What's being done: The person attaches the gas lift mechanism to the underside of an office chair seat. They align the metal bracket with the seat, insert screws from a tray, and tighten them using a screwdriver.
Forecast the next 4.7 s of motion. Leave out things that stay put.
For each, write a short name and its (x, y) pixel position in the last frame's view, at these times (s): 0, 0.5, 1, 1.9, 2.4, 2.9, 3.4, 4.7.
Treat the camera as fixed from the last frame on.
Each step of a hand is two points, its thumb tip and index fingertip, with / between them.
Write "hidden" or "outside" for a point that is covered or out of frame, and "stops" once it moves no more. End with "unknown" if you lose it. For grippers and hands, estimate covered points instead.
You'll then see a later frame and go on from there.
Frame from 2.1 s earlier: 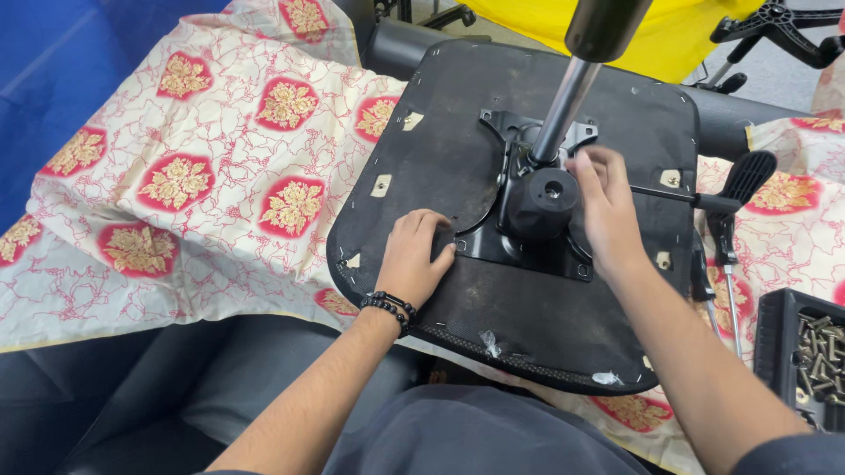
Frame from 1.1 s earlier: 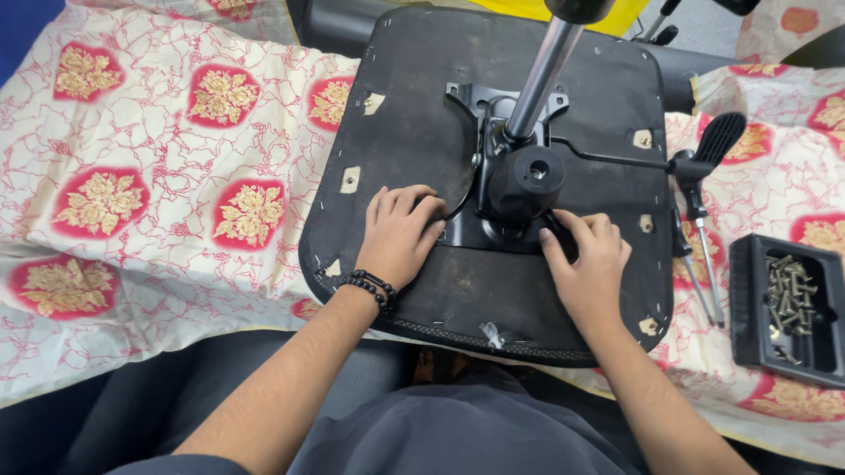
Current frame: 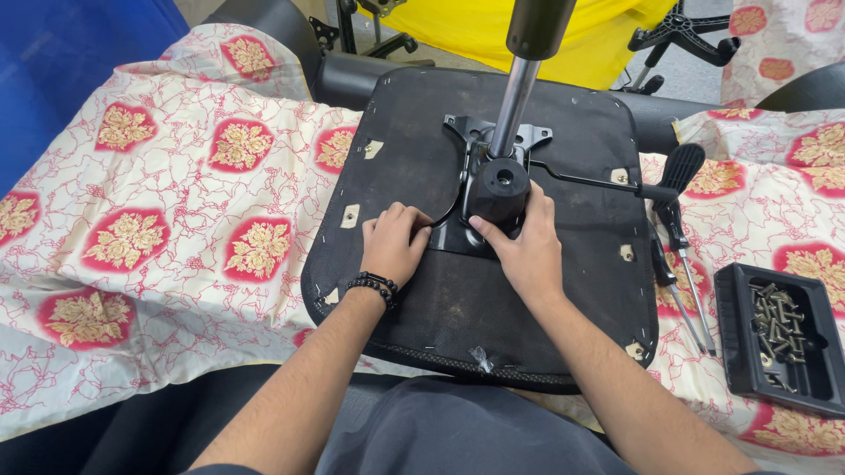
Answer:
gas lift mechanism with black metal bracket: (496, 165) (513, 158) (539, 161) (513, 158) (499, 155) (508, 166) (521, 191) (498, 174)
left hand: (428, 229)/(428, 223) (471, 245)/(469, 234) (495, 234)/(504, 226) (468, 184)/(470, 161) (469, 210)/(465, 180) (480, 222)/(473, 190) (518, 254)/(496, 222) (437, 205)/(440, 181)
right hand: (473, 219)/(523, 178) (526, 216)/(545, 164) (560, 209)/(593, 174) (550, 190)/(565, 189) (565, 162)/(566, 173) (535, 212)/(568, 185) (539, 242)/(567, 219) (500, 198)/(508, 188)

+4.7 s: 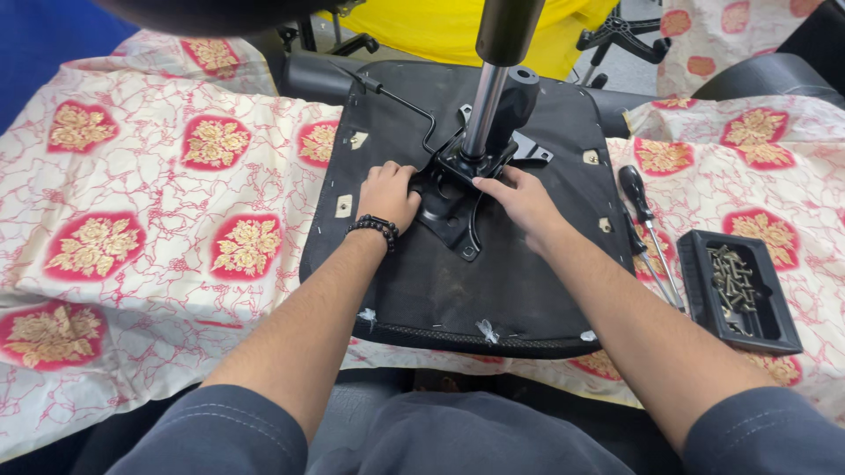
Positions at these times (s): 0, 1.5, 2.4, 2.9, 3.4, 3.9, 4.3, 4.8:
left hand: (414, 193)/(414, 170) (434, 210)/(445, 190) (423, 214)/(426, 205) (417, 212)/(421, 206) (415, 213)/(416, 208) stops
right hand: (478, 182)/(482, 174) (516, 206)/(525, 210) (521, 211)/(524, 209) (547, 227)/(546, 221) (541, 227)/(537, 220) stops

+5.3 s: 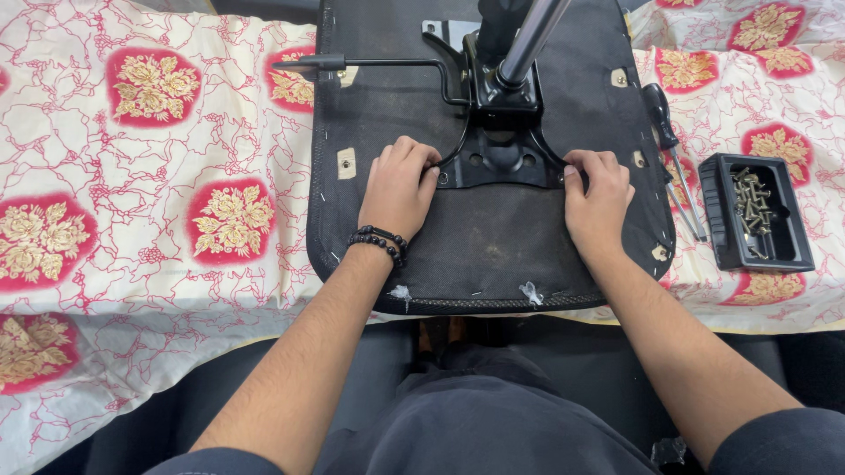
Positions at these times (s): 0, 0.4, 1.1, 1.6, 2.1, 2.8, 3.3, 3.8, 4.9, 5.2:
left hand: (436, 169)/(435, 163) (438, 170)/(438, 162) (439, 166)/(438, 160) (441, 169)/(442, 163) (503, 214)/(507, 187) (617, 256)/(620, 253) (662, 262)/(665, 257) (665, 269)/(669, 263) (665, 267)/(667, 261) (663, 260)/(664, 256)
right hand: (568, 170)/(567, 162) (570, 170)/(570, 165) (570, 169)/(570, 163) (580, 174)/(578, 162) (687, 180)/(688, 173) (700, 230)/(712, 228) (700, 229)/(711, 229) (705, 229)/(713, 228) (709, 238)/(709, 231) (717, 232)/(715, 227)

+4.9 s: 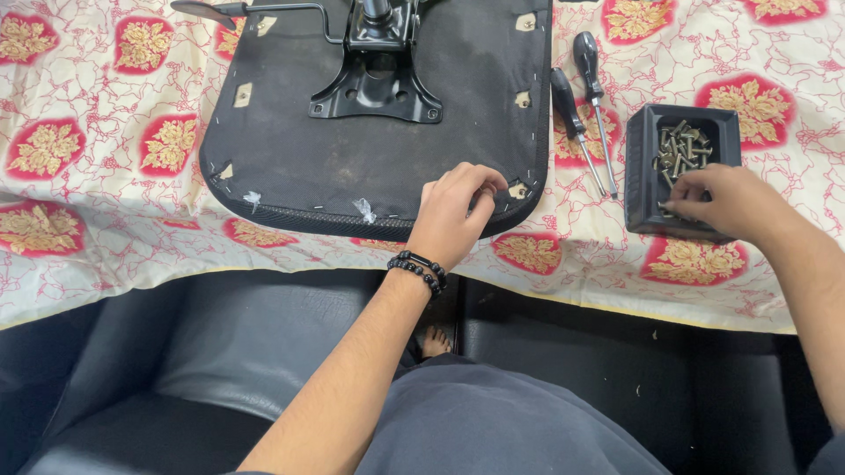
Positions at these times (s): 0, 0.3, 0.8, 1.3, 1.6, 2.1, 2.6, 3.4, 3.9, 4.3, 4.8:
small metal washer: hidden (673, 215) (673, 215) (673, 215) (672, 215) (670, 207) (665, 207) (676, 208) (616, 152) (614, 160) (468, 125)
left hand: (491, 192)/(499, 188) (490, 185)/(497, 183) (507, 185)/(518, 182) (514, 188)/(522, 182) (515, 185)/(526, 182) (516, 180)/(525, 177) (518, 177)/(526, 172) (557, 182)/(570, 175) (625, 159)/(605, 163) (608, 157)/(597, 153) (462, 122)/(459, 113)
right hand: (675, 209)/(683, 201) (687, 202)/(693, 197) (674, 218)/(691, 212) (696, 193)/(705, 189) (689, 218)/(696, 207) (681, 213)/(690, 203) (669, 211)/(685, 206) (677, 214)/(691, 203) (624, 158)/(622, 155) (644, 176)/(638, 171) (695, 207)/(697, 201)

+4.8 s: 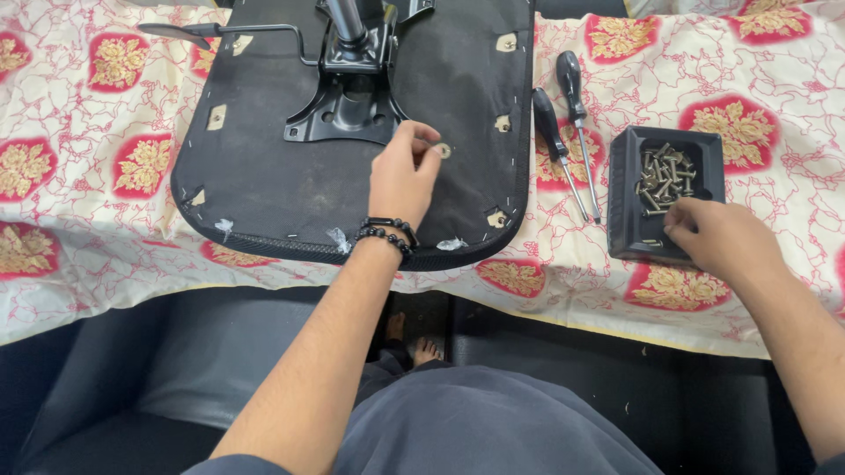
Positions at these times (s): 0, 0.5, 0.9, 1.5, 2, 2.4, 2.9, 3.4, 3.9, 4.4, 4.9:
small metal washer: (442, 150) (401, 140) (401, 139) (401, 139) hidden hidden hidden hidden hidden hidden hidden
short metal screw: hidden (460, 130) (399, 134) (401, 129) (396, 138) (402, 136) (404, 123) stops
left hand: (435, 148)/(432, 139) (394, 138)/(393, 132) (400, 140)/(396, 134) (406, 142)/(400, 133) (412, 145)/(410, 137) (416, 147)/(411, 132) (411, 135)/(406, 124) (407, 136)/(401, 123) stops
right hand: (674, 231)/(676, 223) (467, 141)/(463, 128) (404, 129)/(405, 123) (398, 135)/(401, 125) (404, 137)/(401, 130) (406, 135)/(406, 126) (406, 123)/(405, 118) (406, 128)/(410, 119) (400, 122)/(406, 112) (407, 124)/(401, 111) (408, 124)/(402, 113)

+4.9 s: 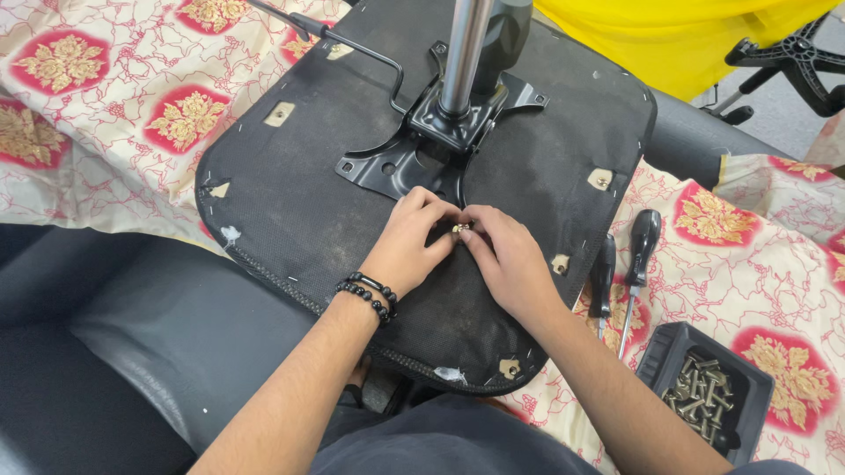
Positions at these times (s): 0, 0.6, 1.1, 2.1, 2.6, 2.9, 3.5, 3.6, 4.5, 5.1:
black-handled screwdriver: (601, 313) (601, 313) (601, 313) (617, 313) (623, 221) (578, 205) (627, 193) (622, 193) (575, 180) (556, 165)
right hand: (464, 233)/(464, 218) (469, 237)/(461, 214) (621, 268)/(624, 255) (592, 274)/(605, 266) (603, 207)/(606, 198) (557, 214)/(566, 200) (580, 188)/(599, 180) (576, 191)/(597, 181) (520, 190)/(551, 164) (511, 183)/(542, 147)

